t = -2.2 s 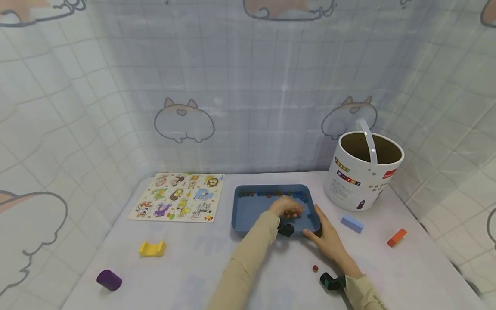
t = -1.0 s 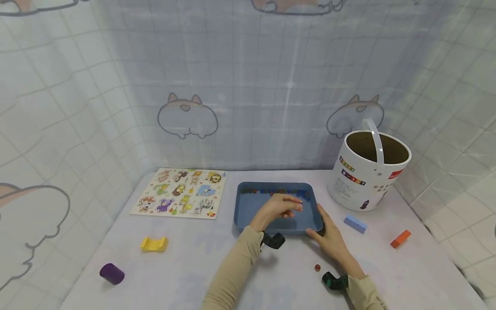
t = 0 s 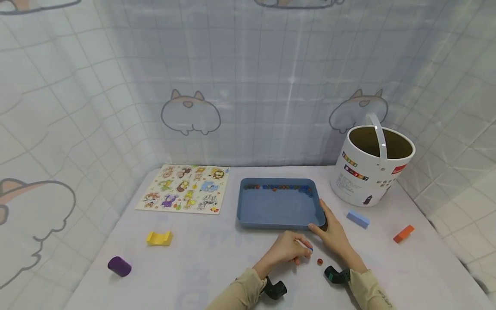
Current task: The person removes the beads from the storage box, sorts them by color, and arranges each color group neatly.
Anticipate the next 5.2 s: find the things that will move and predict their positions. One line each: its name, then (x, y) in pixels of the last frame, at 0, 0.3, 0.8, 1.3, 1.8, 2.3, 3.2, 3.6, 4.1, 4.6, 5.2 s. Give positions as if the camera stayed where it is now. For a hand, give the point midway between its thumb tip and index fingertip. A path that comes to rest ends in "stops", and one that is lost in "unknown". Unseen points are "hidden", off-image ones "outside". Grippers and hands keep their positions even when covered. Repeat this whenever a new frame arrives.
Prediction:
blue bead: (312, 250) (313, 260) (316, 278) (315, 282) stops
blue bead: hidden hidden hidden hidden hidden hidden hidden hidden hidden (306, 196) (304, 273)
left hand: (308, 255) (311, 248) (312, 281) (311, 288) (319, 265) (309, 266) (298, 189) (304, 196) (308, 200) (302, 203) (299, 281)

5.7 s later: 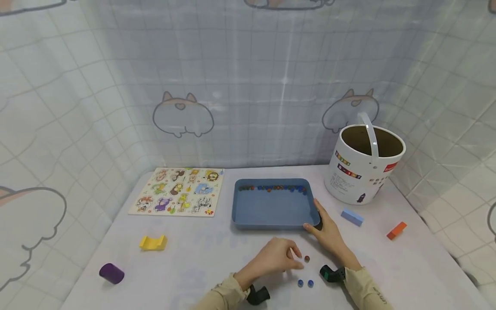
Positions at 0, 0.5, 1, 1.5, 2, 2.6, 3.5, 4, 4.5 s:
blue bead: hidden hidden hidden hidden hidden (295, 241) (292, 283) stops
left hand: (296, 264) (288, 191) (297, 196) (301, 195) (297, 194) (291, 244) (289, 273) (287, 188) (291, 187)

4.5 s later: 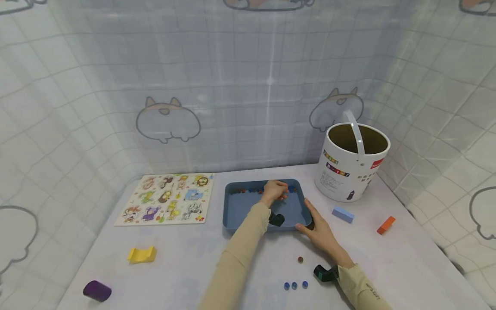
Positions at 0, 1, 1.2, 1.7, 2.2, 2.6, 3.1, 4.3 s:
blue bead: hidden hidden hidden hidden (272, 242) (279, 280) (280, 289) (278, 289)
left hand: (281, 188) (284, 191) (280, 188) (267, 193) (268, 245) (274, 286) (275, 294) (283, 191)

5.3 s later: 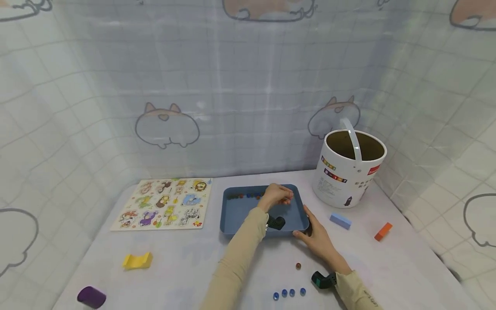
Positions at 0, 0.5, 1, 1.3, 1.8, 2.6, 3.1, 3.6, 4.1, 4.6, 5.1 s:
red bead: hidden (286, 222) (289, 264) stops
blue bead: hidden hidden hidden hidden hidden hidden hidden hidden (273, 187) (262, 243) (266, 291)
left hand: (287, 196) (282, 226) (285, 267) (286, 270) (285, 225) (277, 191) (277, 193) (277, 195) (268, 188) (260, 246) (265, 294)

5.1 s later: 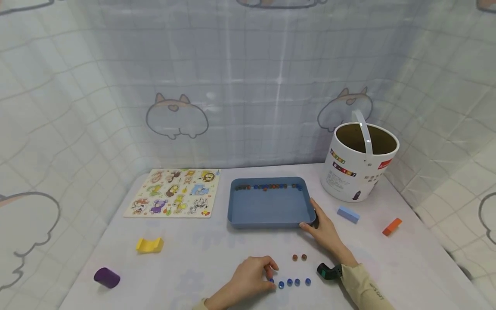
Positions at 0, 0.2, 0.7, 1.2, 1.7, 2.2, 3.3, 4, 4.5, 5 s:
blue bead: hidden hidden hidden hidden hidden hidden (256, 282) (263, 284) (269, 284) (268, 286)
left hand: (271, 284) (270, 287) (280, 211) (294, 187) (293, 190) (294, 185) (253, 284) (262, 286) (266, 280) (277, 184)

